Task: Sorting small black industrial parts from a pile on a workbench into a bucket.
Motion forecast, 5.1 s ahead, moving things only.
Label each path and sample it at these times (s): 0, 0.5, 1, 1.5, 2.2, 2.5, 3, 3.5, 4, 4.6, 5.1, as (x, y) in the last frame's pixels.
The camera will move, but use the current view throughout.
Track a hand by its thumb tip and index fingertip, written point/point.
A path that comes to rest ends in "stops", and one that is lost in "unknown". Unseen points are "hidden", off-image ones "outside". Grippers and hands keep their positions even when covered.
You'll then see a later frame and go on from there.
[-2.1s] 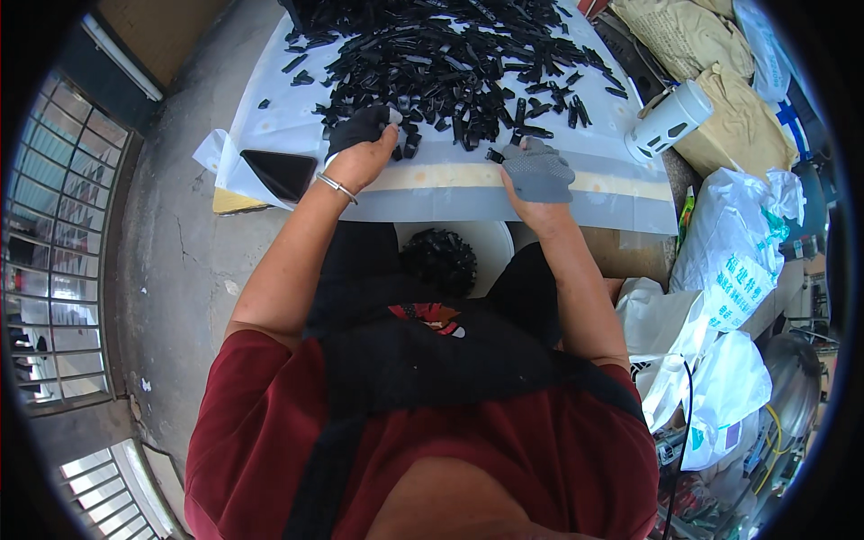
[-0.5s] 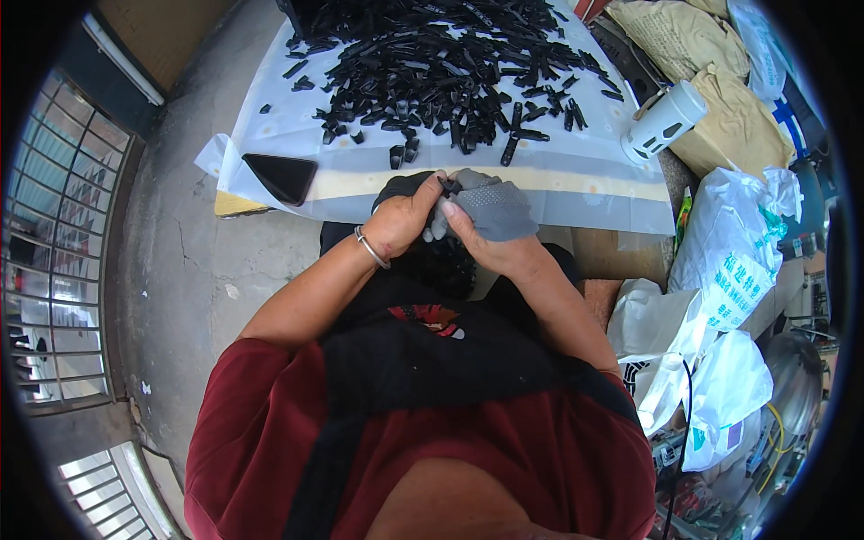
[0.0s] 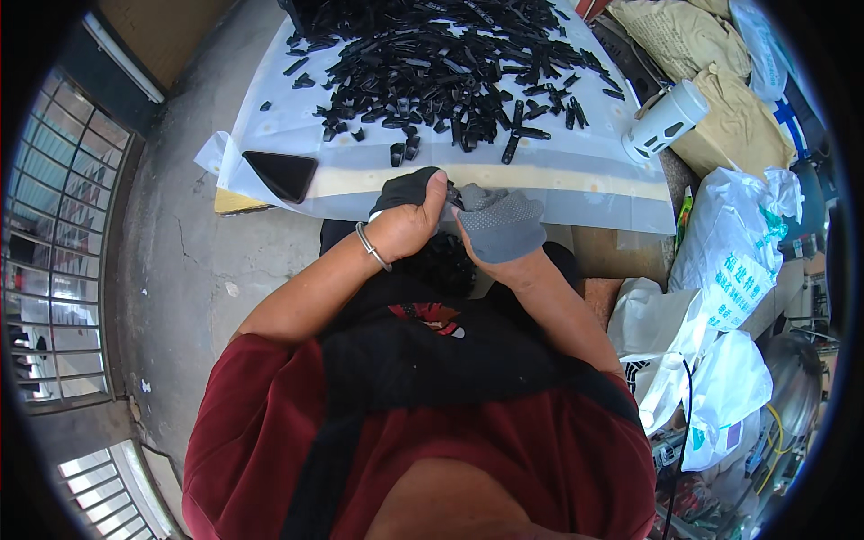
long black plastic clip part: (510, 148) (489, 156) (468, 164) (460, 188) (457, 193) (454, 200) hidden hidden hidden hidden hidden
long black plastic clip part: hidden hidden hidden hidden hidden hidden hidden (504, 139) (446, 184) (449, 196) (451, 200)
left hand: (446, 180)/(443, 198) (398, 154)/(384, 155) (406, 165)/(405, 148) (446, 203)/(439, 182) (436, 174)/(435, 187) (447, 183)/(442, 199) (416, 151)/(414, 139) (418, 157)/(426, 144) (440, 187)/(431, 149) (429, 172)/(433, 190) (444, 176)/(440, 191)
right hand: (460, 213)/(465, 206) (513, 164)/(509, 155) (477, 179)/(478, 164) (451, 202)/(456, 189) (469, 211)/(475, 192) (457, 215)/(463, 200) (481, 140)/(484, 136) (508, 144)/(510, 130) (450, 192)/(453, 174) (462, 211)/(467, 193) (455, 215)/(461, 203)

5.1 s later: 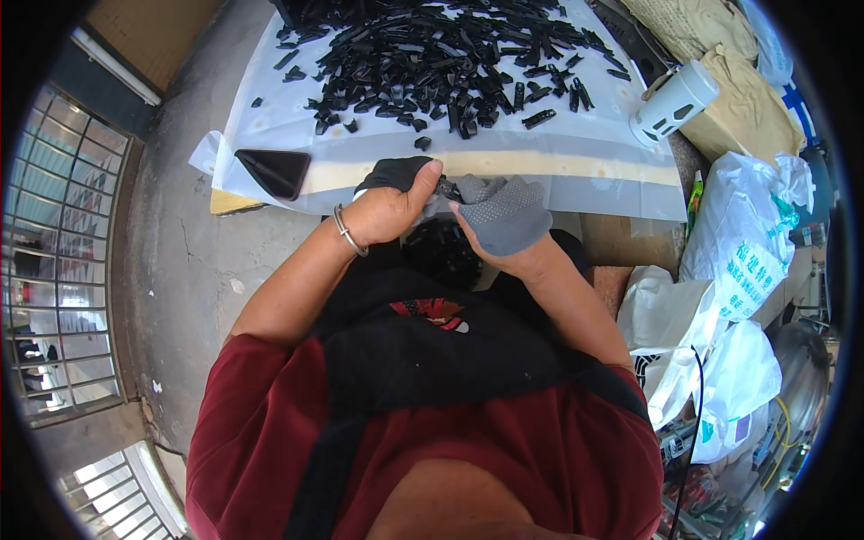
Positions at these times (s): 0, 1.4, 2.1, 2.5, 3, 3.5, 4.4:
long black plastic clip part: (539, 119) (447, 186) (453, 193) hidden hidden hidden hidden
small black plastic clip piece: (423, 143) (440, 182) (446, 188) hidden hidden hidden hidden
long black plastic clip part: hidden hidden hidden hidden hidden (479, 132) (454, 185)
small black plastic clip piece: (420, 124) (420, 124) (420, 124) (420, 124) (427, 140) (434, 157) (444, 179)
left hand: (440, 165)/(438, 181) (438, 177)/(439, 186) (445, 165)/(444, 187) (417, 142)/(403, 126) (411, 138)/(415, 120) (426, 158)/(423, 158) (434, 156)/(442, 171)
right hand: (454, 206)/(460, 194) (450, 201)/(453, 177) (456, 206)/(462, 192) (462, 164)/(465, 150) (470, 118)/(464, 102) (484, 139)/(485, 127) (461, 197)/(472, 181)

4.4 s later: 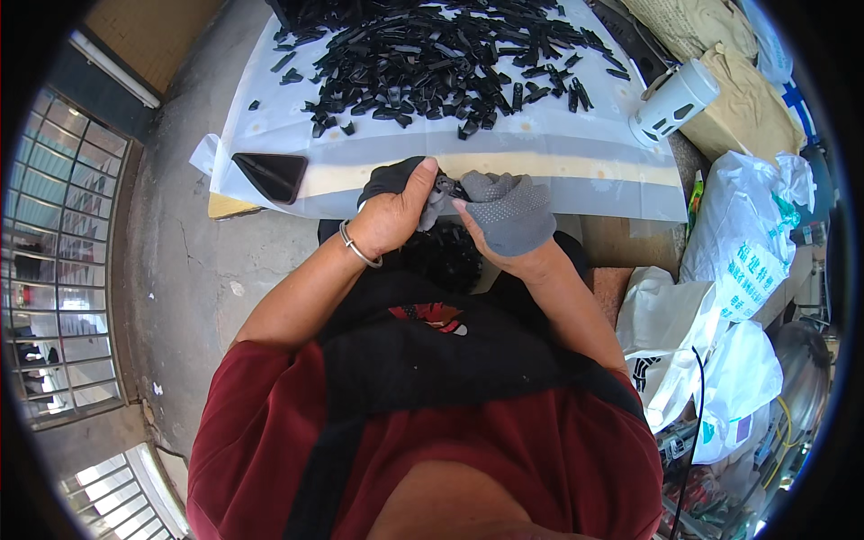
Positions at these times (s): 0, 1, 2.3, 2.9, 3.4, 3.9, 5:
long black plastic clip part: hidden hidden (515, 128) (515, 128) (515, 128) hidden (467, 182)
left hand: (431, 158)/(440, 173) (464, 134)/(457, 119) (465, 209)/(461, 187) (444, 164)/(447, 185) (460, 189)/(441, 199) (460, 140)/(460, 130) (438, 161)/(446, 185)
right hand: (459, 199)/(470, 183) (504, 110)/(501, 102) (467, 215)/(464, 191) (475, 204)/(482, 186) (456, 220)/(457, 204) (519, 130)/(510, 118) (461, 207)/(471, 182)

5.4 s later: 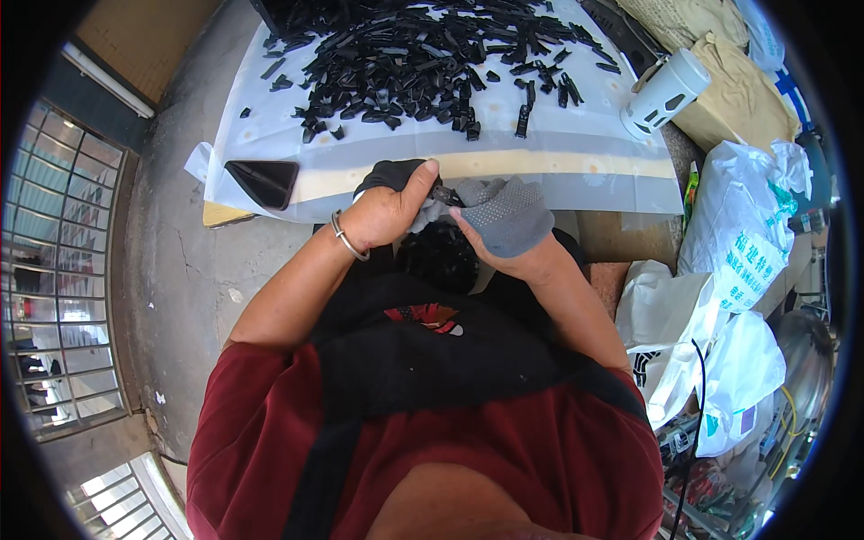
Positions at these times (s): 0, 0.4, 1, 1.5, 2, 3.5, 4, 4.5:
long black plastic clip part: hidden hidden hidden hidden (481, 140) (418, 163) (440, 174) (472, 158)
left hand: (434, 165)/(436, 184) (428, 165)/(428, 183) (435, 172)/(443, 189) (406, 167)/(389, 167) (394, 136)/(398, 123) (428, 174)/(447, 167) (426, 185)/(442, 177) (424, 189)/(440, 183)
right hand: (455, 210)/(462, 194) (452, 216)/(452, 213) (453, 213)/(459, 206) (451, 188)/(461, 175) (496, 153)/(497, 139) (432, 164)/(431, 156) (445, 166)/(432, 160) (483, 149)/(465, 159)

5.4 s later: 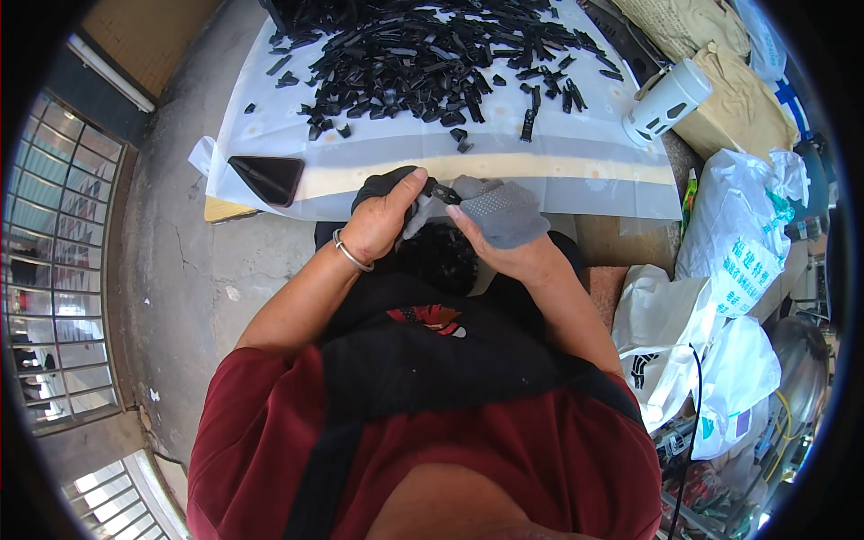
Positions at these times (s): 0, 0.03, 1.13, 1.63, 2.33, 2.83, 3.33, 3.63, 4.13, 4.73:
long black plastic clip part: (528, 126) (528, 126) hidden (451, 214) (451, 197) hidden hidden hidden hidden hidden
long black plastic clip part: hidden hidden hidden hidden hidden hidden hidden (484, 129) (464, 143) (434, 194)
left hand: (412, 168)/(431, 190) (414, 169)/(430, 191) (415, 189)/(424, 186) (435, 206)/(449, 176) (425, 169)/(446, 183) (439, 184)/(436, 202) (461, 152)/(459, 135) (421, 149)/(427, 140) (413, 149)/(408, 145) (417, 174)/(438, 179)
right hand: (451, 209)/(458, 191) (451, 211)/(458, 193) (517, 129)/(522, 121) (452, 222)/(445, 197) (460, 207)/(467, 200) (440, 227)/(445, 211) (473, 119)/(475, 112) (494, 153)/(489, 134) (472, 152)/(479, 142) (438, 205)/(440, 186)

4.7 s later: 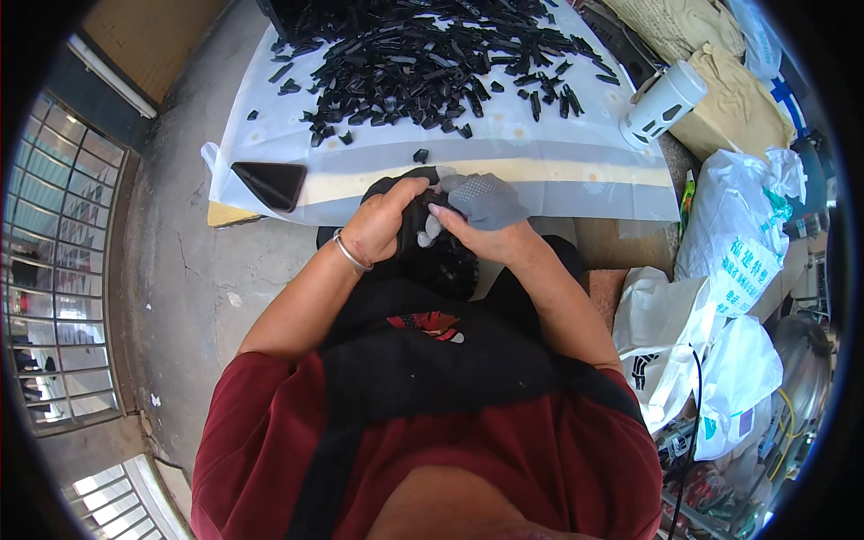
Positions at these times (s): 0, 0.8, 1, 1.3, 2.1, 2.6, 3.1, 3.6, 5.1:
long black plastic clip part: (435, 198) (453, 195) (453, 187) (443, 201) hidden hidden hidden hidden hidden
long black plastic clip part: hidden hidden hidden hidden hidden hidden hidden (508, 65) (362, 189)
left hand: (418, 179)/(438, 184) (444, 207)/(446, 219) (434, 190)/(438, 208) (423, 177)/(434, 194) (428, 208)/(413, 210) (421, 165)/(424, 152) (411, 165)/(411, 154) (396, 182)/(405, 167) (343, 179)/(377, 188)
right hand: (438, 209)/(441, 191) (449, 212)/(452, 206) (451, 201)/(457, 199) (455, 217)/(459, 201) (449, 226)/(448, 211) (481, 114)/(479, 111) (553, 107)/(558, 107) (514, 55)/(523, 53) (340, 210)/(348, 193)

